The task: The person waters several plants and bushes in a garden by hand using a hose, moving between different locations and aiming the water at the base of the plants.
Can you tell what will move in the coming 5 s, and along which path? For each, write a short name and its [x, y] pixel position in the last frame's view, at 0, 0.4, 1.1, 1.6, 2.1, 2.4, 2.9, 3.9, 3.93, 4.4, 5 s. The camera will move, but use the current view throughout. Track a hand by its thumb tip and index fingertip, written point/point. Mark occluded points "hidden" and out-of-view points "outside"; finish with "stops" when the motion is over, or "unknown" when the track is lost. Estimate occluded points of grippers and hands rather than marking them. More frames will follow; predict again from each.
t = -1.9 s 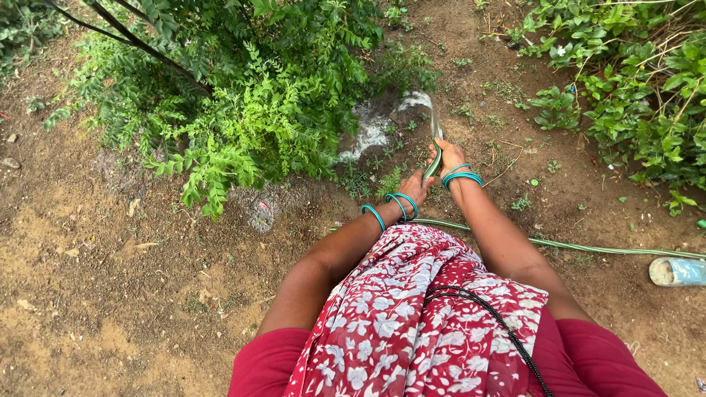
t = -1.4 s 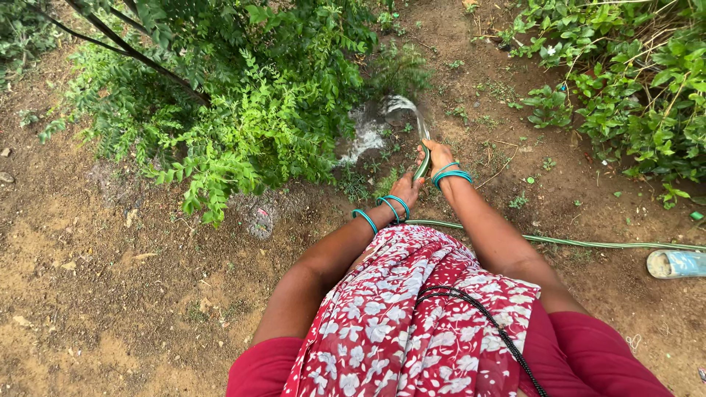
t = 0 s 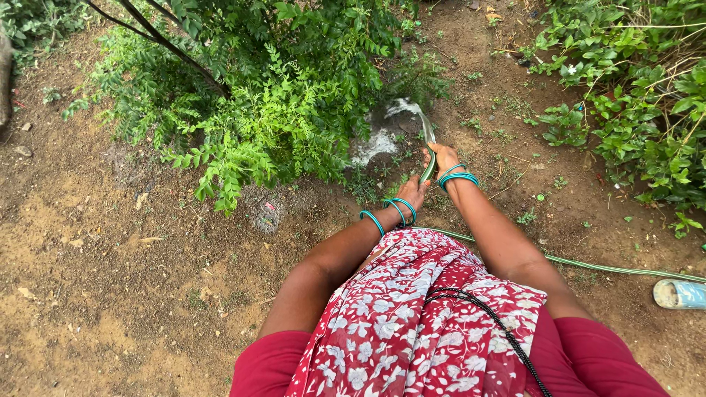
green striped garden hose: [430, 167] [438, 169] [442, 138] [432, 141] [418, 145] [409, 145] [381, 136] [372, 128] [372, 128] [378, 128] [382, 111]
left hand: [427, 181]/[420, 182] [433, 183]/[427, 185] [442, 143]/[440, 162] [430, 149]/[429, 162] [416, 152]/[413, 161] [408, 149]/[405, 156] [381, 143]/[380, 150] [372, 134]/[376, 145] [372, 133]/[376, 145] [378, 135]/[381, 148] [383, 114]/[382, 127]
right hand: [429, 141]/[425, 143] [439, 143]/[434, 147] [442, 121]/[437, 129] [433, 127]/[427, 136] [422, 136]/[412, 143] [410, 136]/[404, 144] [378, 127]/[378, 130] [368, 119]/[365, 114] [368, 119]/[365, 115] [376, 121]/[373, 119] [381, 103]/[379, 100]

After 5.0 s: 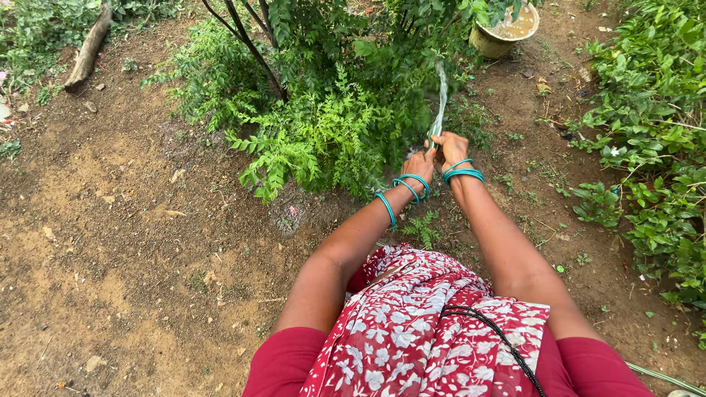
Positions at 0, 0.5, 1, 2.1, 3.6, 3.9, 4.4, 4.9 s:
green striped garden hose: [431, 144] [431, 134] [418, 134] [394, 104] [378, 102] [371, 87] [372, 99] [397, 101]
left hand: [433, 147]/[427, 159] [431, 141]/[428, 149] [418, 143]/[415, 155] [399, 109]/[398, 124] [380, 105]/[383, 119] [372, 93]/[373, 105] [373, 103]/[375, 115] [393, 108]/[394, 117]
right hand: [433, 137]/[432, 134] [434, 125]/[432, 121] [420, 122]/[411, 126] [391, 91]/[388, 94] [375, 88]/[374, 91] [369, 70]/[366, 75] [371, 86]/[367, 90] [399, 87]/[396, 90]

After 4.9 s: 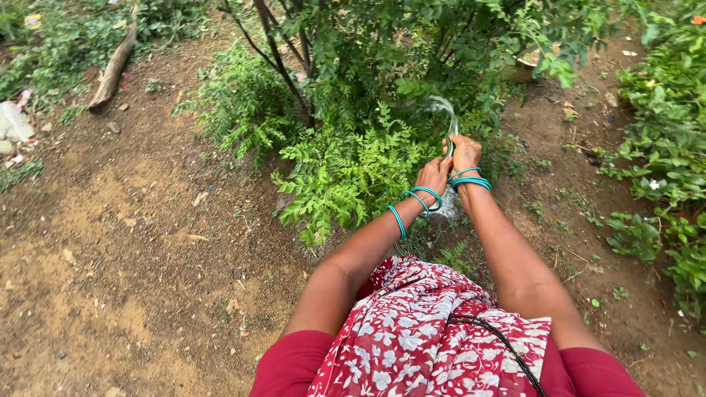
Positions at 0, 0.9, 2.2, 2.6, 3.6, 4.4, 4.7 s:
green striped garden hose: [450, 149] [445, 178] [440, 198] [458, 216] [544, 266] [615, 268] [644, 258]
left hand: [448, 157]/[446, 164] [443, 186]/[440, 194] [443, 200]/[444, 207] [462, 219]/[459, 227] [553, 273]/[542, 277] [600, 283]/[583, 272] [620, 264]/[612, 254]
right hand: [453, 134]/[449, 136] [447, 165]/[439, 171] [435, 184]/[430, 188] [456, 201]/[450, 207] [543, 249]/[536, 252] [657, 236]/[648, 235] [683, 239]/[679, 240]

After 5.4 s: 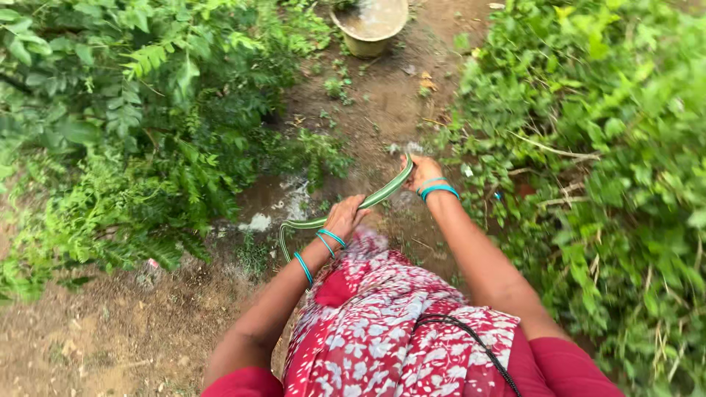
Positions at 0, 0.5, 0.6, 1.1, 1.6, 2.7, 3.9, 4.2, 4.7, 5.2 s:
green striped garden hose: [387, 190] [393, 82] [392, 68] [400, 48] [442, 17] [529, 36] [534, 14] outside outside outside
left hand: [369, 212]/[364, 197] [385, 106]/[378, 100] [384, 95]/[377, 91] [398, 68]/[389, 64] [441, 42]/[432, 39] [503, 50]/[507, 36] [499, 40]/[499, 29] [515, 22]/[523, 1] [523, 7]/outside [541, 16]/outside
right hand: [408, 153]/[403, 158] [404, 37]/[395, 45] [401, 28]/[392, 35] [400, 11]/[394, 17] outside [572, 1]/[563, 4] outside outside outside outside

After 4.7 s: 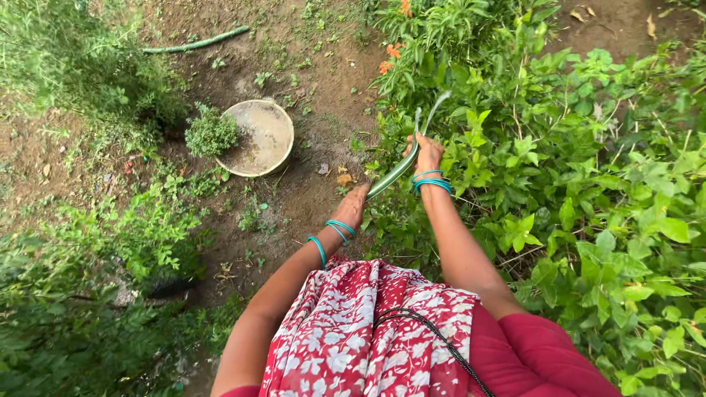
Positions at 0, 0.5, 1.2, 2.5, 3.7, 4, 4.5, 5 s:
green striped garden hose: [394, 174] [405, 170] [422, 161] [426, 172] [404, 165] [404, 178] [416, 178] [429, 186]
left hand: [362, 199]/[368, 185] [385, 200]/[386, 179] [411, 181]/[408, 181] [413, 190]/[417, 174] [393, 188]/[391, 179] [393, 199]/[392, 192] [402, 195]/[401, 184] [409, 204]/[413, 189]
right hand: [419, 131]/[412, 135] [424, 123]/[419, 127] [434, 127]/[430, 129] [440, 135]/[437, 138] [411, 129]/[407, 131] [407, 143]/[403, 146] [436, 142]/[432, 146] [455, 155]/[452, 158]

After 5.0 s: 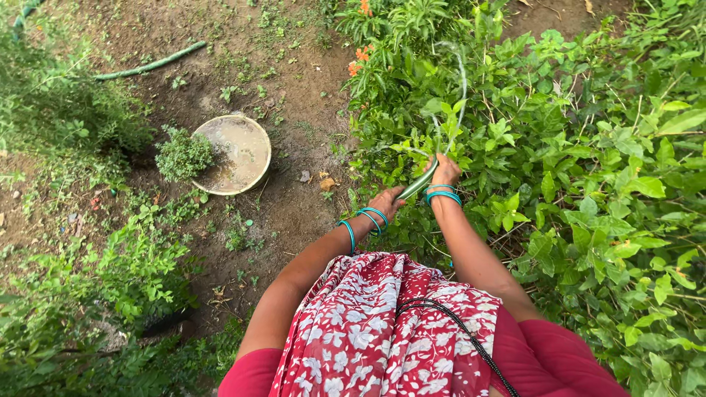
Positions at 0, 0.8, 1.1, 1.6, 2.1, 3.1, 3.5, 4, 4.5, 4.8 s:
green striped garden hose: [419, 183] [426, 183] [432, 197] [406, 203] [351, 193] [267, 195] [258, 230] [238, 233] [229, 217] [237, 209]
left hand: [402, 203]/[403, 188] [407, 203]/[411, 188] [415, 213]/[420, 199] [400, 220]/[400, 204] [349, 227]/[344, 218] [264, 237]/[253, 238] [256, 270]/[243, 274] [238, 274]/[231, 277] [234, 237]/[245, 242] [247, 228]/[250, 236]
right hand: [440, 150]/[437, 154] [449, 158]/[438, 159] [460, 169]/[449, 169] [419, 166]/[412, 172] [352, 149]/[350, 155] [263, 135]/[261, 144] [244, 175]/[244, 184] [227, 179]/[223, 190] [209, 183]/[207, 191] [225, 179]/[221, 191]

